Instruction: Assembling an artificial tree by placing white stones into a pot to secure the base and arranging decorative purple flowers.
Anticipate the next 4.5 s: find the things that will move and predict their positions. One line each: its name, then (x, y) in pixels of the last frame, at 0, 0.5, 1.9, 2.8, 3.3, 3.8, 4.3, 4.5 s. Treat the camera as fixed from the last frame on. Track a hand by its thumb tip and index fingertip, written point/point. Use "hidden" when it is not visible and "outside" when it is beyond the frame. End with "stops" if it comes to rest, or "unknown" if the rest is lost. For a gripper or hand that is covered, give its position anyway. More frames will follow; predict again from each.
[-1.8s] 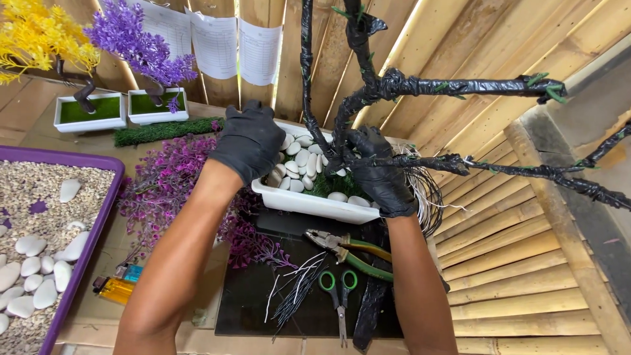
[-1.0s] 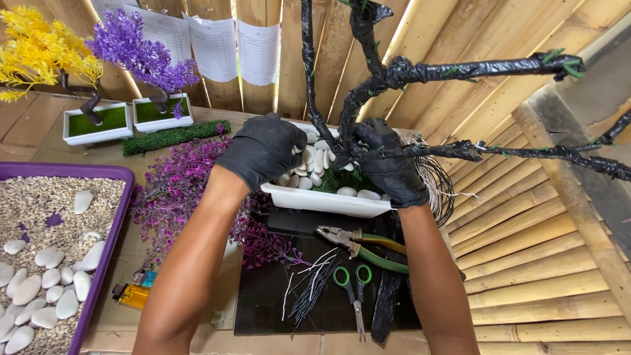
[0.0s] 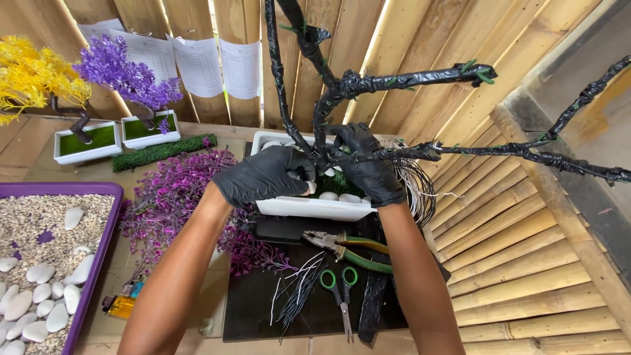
black wrapped artificial tree trunk: (333, 95) (329, 90) (329, 94) (331, 90) (337, 94) (342, 93) (346, 82) (348, 81)
left hand: (314, 190)/(309, 181) (316, 193)/(319, 185) (307, 191)/(299, 179) (311, 177)/(303, 155) (310, 173)/(307, 148) (318, 173)/(311, 151) (211, 169)/(218, 146) (53, 195)/(61, 181)
right hand: (329, 146)/(327, 130) (326, 149)/(325, 130) (325, 148)/(326, 137) (324, 147)/(324, 147) (335, 143)/(333, 141) (346, 156)/(340, 137) (331, 165)/(325, 150) (335, 168)/(331, 152)

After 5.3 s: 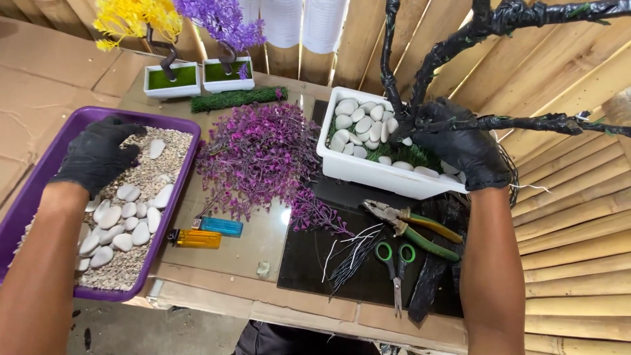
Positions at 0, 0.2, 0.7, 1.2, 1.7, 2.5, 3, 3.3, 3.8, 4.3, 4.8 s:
black wrapped artificial tree trunk: (456, 43) (456, 46) (456, 51) (446, 48) (441, 46) (439, 46) (440, 41) (439, 34) (433, 39) (435, 42) (434, 50)
left hand: (135, 154)/(146, 132) (131, 147)/(134, 143) (127, 146)/(131, 123) (136, 149)/(138, 141) (135, 148)/(135, 137) (137, 143)/(137, 146) (142, 206)/(154, 182) (155, 211)/(158, 190) (157, 196)/(161, 174) (108, 181)/(114, 170) (128, 241)/(125, 219)

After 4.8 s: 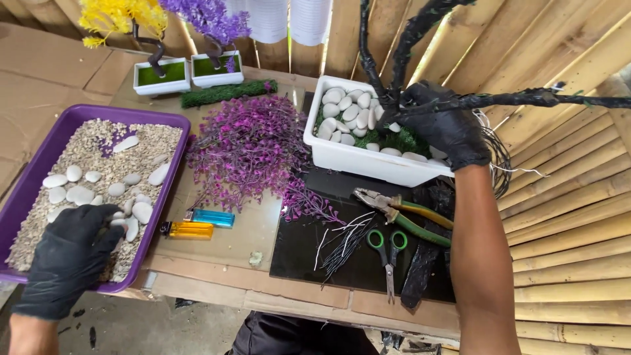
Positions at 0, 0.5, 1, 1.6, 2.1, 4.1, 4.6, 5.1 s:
handful of white stones: (74, 225) (88, 225) (80, 241) (72, 258) (96, 233) (44, 225) (14, 232) outside
left hand: (120, 231)/(117, 210) (101, 222)/(94, 196) unknown

